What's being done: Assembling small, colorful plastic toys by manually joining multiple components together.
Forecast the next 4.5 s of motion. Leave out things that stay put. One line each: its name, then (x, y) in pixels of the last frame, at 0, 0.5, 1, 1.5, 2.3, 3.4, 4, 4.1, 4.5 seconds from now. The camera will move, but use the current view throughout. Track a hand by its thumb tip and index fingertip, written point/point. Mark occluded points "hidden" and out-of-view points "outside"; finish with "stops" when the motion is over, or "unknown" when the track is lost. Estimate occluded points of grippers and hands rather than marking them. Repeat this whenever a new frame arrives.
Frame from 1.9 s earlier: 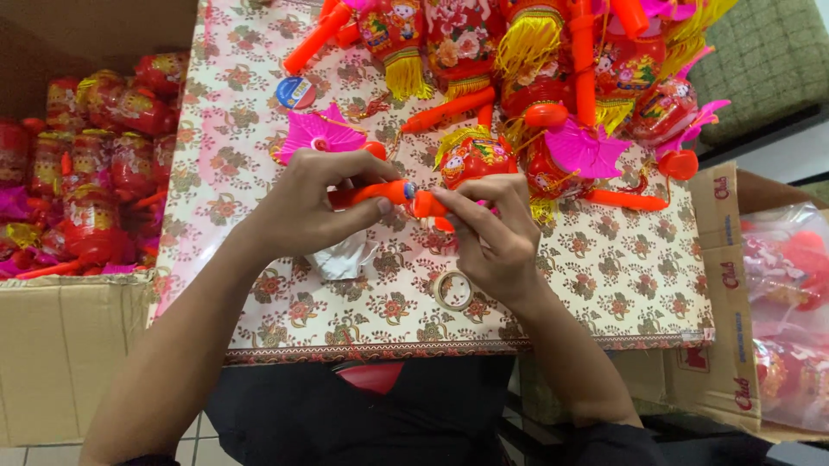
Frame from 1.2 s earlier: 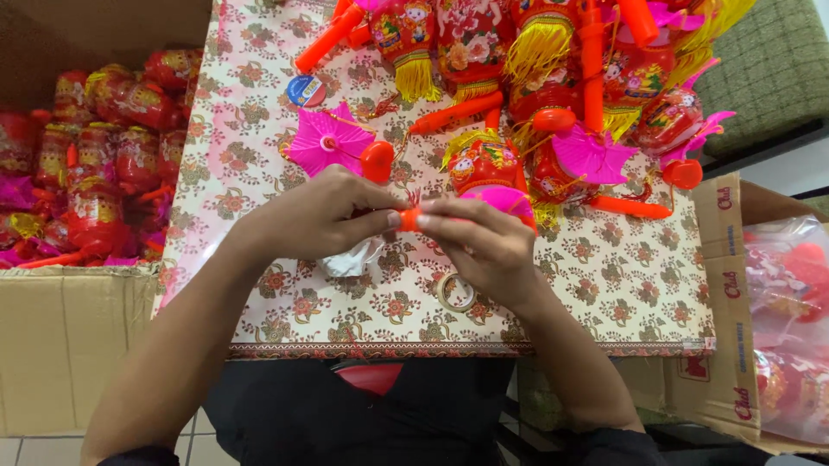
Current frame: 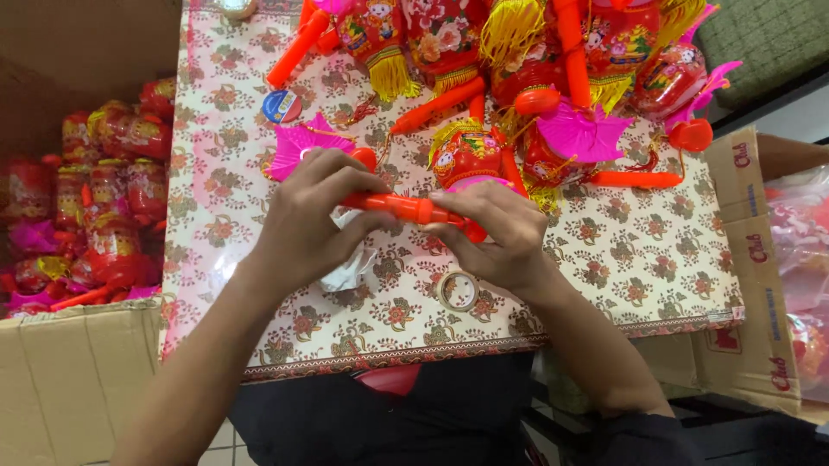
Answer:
red toy lantern with pink roof and yellow tassel: (470, 159) (470, 159) (470, 159) (470, 159) (470, 159) (456, 147) (440, 182) (441, 182) (448, 174)
orange tubular lantern handle: (382, 203) (393, 211) (394, 200) (394, 201) (393, 171) (362, 161) (345, 161) (346, 164) (364, 171)
small orange handle cap: (434, 212) (436, 210) (447, 198) (443, 204) (436, 158) (383, 116) (352, 97) (352, 103) (374, 114)
left hand: (400, 215)/(386, 190) (379, 195)/(356, 217) (394, 208)/(381, 183) (404, 212)/(397, 185) (377, 173)/(384, 159) (356, 163)/(380, 173) (328, 156)/(365, 164) (326, 148)/(368, 175) (351, 163)/(385, 183)
right hand: (425, 223)/(429, 198) (430, 220)/(430, 199) (441, 208)/(450, 185) (433, 214)/(441, 189) (537, 180)/(483, 126) (436, 188)/(505, 82) (473, 167)/(467, 93) (474, 160)/(458, 91) (496, 151)/(471, 97)

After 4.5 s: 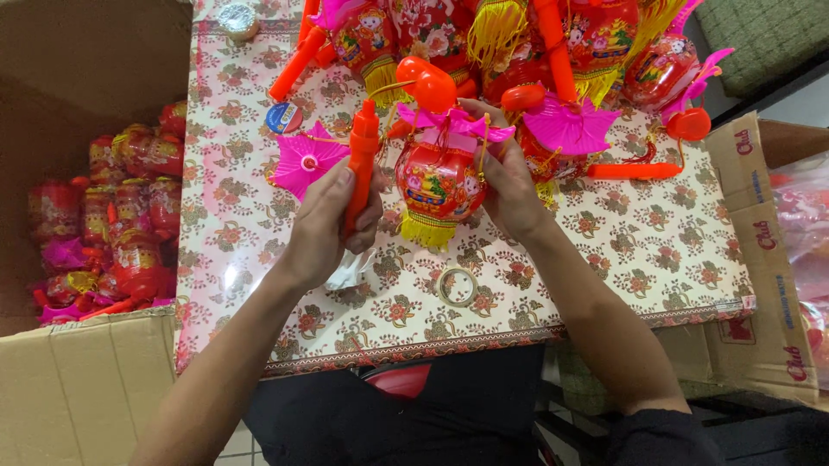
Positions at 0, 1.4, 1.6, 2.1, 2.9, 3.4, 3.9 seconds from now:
red toy lantern with pink roof and yellow tassel: (440, 175) (439, 184) (452, 191) (475, 180) (445, 181) (454, 178) (449, 167)
orange tubular lantern handle: (359, 175) (360, 183) (362, 189) (357, 177) (343, 166) (335, 162) (317, 166)
small orange handle cap: (365, 120) (367, 143) (366, 134) (358, 120) (339, 116) (338, 121) (352, 166)
left hand: (345, 167)/(380, 185) (345, 169)/(375, 208) (351, 170)/(386, 203) (356, 182)/(384, 185) (338, 166)/(365, 174) (315, 159)/(353, 184) (320, 181)/(304, 159)
right hand: (481, 149)/(459, 100) (468, 160)/(450, 110) (482, 160)/(462, 167) (505, 118)/(429, 152) (493, 140)/(475, 96) (458, 175)/(506, 92) (431, 200)/(426, 128)

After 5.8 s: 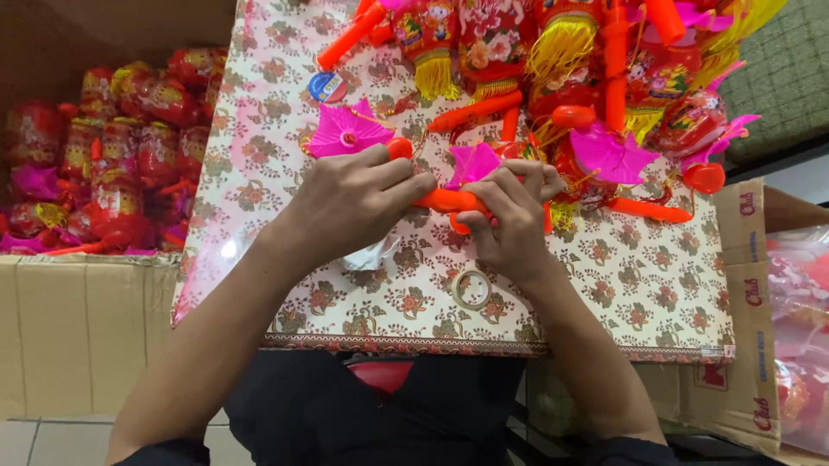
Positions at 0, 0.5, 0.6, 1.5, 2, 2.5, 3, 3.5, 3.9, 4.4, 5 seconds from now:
orange tubular lantern handle: (430, 198) (418, 203) (423, 194) (427, 196) (425, 191) (422, 200) (427, 174) (425, 195) (421, 195) (419, 174) (442, 245)
small orange handle cap: (471, 202) (465, 210) (477, 200) (477, 201) (474, 197) (468, 201) (487, 191) (480, 207) (448, 220) (448, 220) hidden
blue and white battery: hidden hidden hidden hidden hidden hidden (444, 166) (454, 198) (460, 201) (502, 193) (472, 288)
left hand: (429, 201)/(424, 188) (426, 217)/(407, 199) (422, 211)/(416, 181) (431, 214)/(416, 190) (429, 208)/(433, 174) (442, 211)/(429, 198) (421, 178)/(429, 189) (440, 212)/(441, 189) (434, 208)/(439, 188) (425, 189)/(423, 163) (453, 261)/(460, 241)
right hand: (457, 215)/(464, 193) (443, 229)/(456, 194) (459, 215)/(471, 189) (459, 214)/(471, 184) (458, 209)/(470, 178) (457, 210)/(463, 182) (467, 204)/(483, 169) (448, 206)/(463, 168) (451, 206)/(456, 191) (532, 193)/(521, 187) (483, 277)/(493, 270)

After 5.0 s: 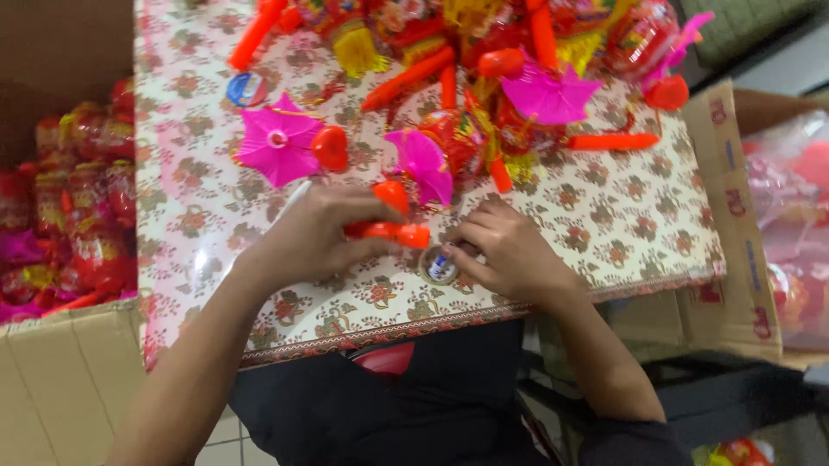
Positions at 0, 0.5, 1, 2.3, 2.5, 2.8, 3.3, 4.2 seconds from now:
orange tubular lantern handle: (386, 233) (419, 241) (450, 230) (314, 187) (299, 179) (305, 207) (313, 211) (332, 198)
small orange handle cap: hidden hidden hidden (357, 205) (360, 200) (366, 214) (357, 211) (386, 195)
blue and white battery: hidden hidden (476, 235) hidden hidden (447, 263) stops
left hand: (401, 247)/(404, 225) (404, 241)/(431, 233) (441, 230)/(453, 219) (326, 205)/(321, 176) (317, 200)/(306, 168) (300, 203)/(306, 216) (329, 219)/(332, 200) (357, 218)/(355, 184)
right hand: (444, 253)/(456, 243) (440, 271)/(443, 231) (476, 247)/(475, 224) (333, 255)/(345, 228) (351, 242)/(350, 224) (376, 216)/(366, 211) (369, 212)/(364, 206) (390, 190)/(384, 178)

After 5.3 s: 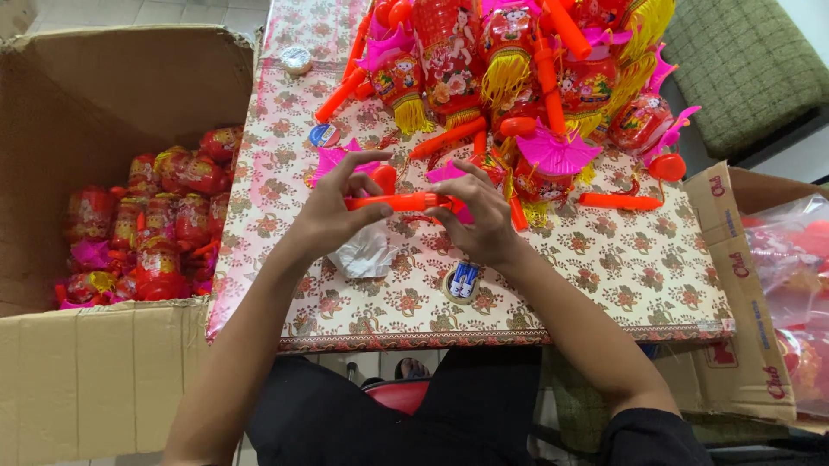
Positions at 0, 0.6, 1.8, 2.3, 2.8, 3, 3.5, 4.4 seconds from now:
red toy lantern with pink roof and yellow tassel: (477, 177) (477, 177) (405, 191) (411, 183) (303, 129) (350, 138) (390, 168) (420, 200)
orange tubular lantern handle: (385, 203) (403, 206) (346, 170) (355, 162) (241, 102) (289, 141) (338, 164) (365, 187)
small orange handle cap: (434, 201) (441, 204) (333, 127) (341, 122) (212, 94) (266, 123) (313, 135) (343, 148)
crumpled white tissue: (363, 252) (363, 252) (363, 252) (363, 252) (363, 252) (360, 251) (438, 187) (456, 200)
left hand: (394, 214)/(389, 156) (407, 219)/(404, 204) (336, 167)/(356, 140) (416, 207)/(378, 166) (262, 128)/(310, 106) (320, 153)/(342, 133) (374, 179)/(360, 154) (422, 228)/(382, 173)
right hand: (428, 208)/(433, 190) (430, 203)/(433, 193) (412, 236)/(418, 166) (438, 200)/(455, 142) (379, 251)/(366, 236) (378, 260)/(373, 249) (453, 184)/(458, 179) (459, 178)/(457, 183)

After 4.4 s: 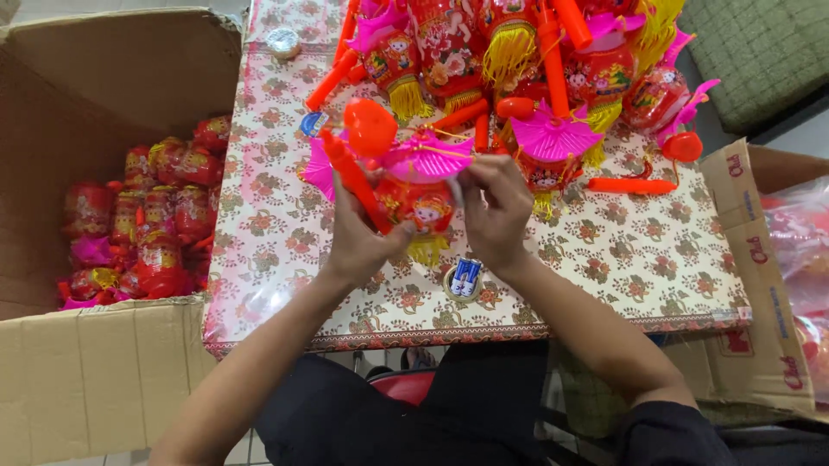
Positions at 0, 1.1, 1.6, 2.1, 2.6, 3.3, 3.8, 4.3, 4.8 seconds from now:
red toy lantern with pink roof and yellow tassel: (417, 194) (403, 184) (404, 197) (409, 197) (381, 185) (400, 195) (399, 196) (405, 179) (414, 205)
orange tubular lantern handle: (356, 184) (338, 158) (347, 164) (351, 161) (336, 151) (338, 166) (331, 164) (344, 158) (352, 167)
small orange handle cap: (330, 142) (314, 131) (330, 131) (335, 130) (325, 131) (313, 131) (305, 135) (324, 135) (328, 137)
crumpled white tissue: (456, 190) (446, 184) (433, 200) (438, 194) (436, 202) (437, 196) (435, 191) (426, 201) (438, 184)
left hand: (419, 226)/(375, 167) (374, 194)/(365, 160) (396, 212)/(377, 168) (392, 208)/(379, 176) (331, 175)/(372, 159) (395, 203)/(365, 170) (386, 204)/(359, 169) (368, 185)/(381, 159) (396, 218)/(389, 173)
right hand: (458, 170)/(457, 175) (451, 198)/(449, 169) (443, 206)/(439, 211) (445, 205)/(437, 201) (429, 210)/(434, 212) (446, 202)/(440, 203) (443, 206)/(441, 198) (440, 209)/(436, 210) (454, 198)/(449, 188)

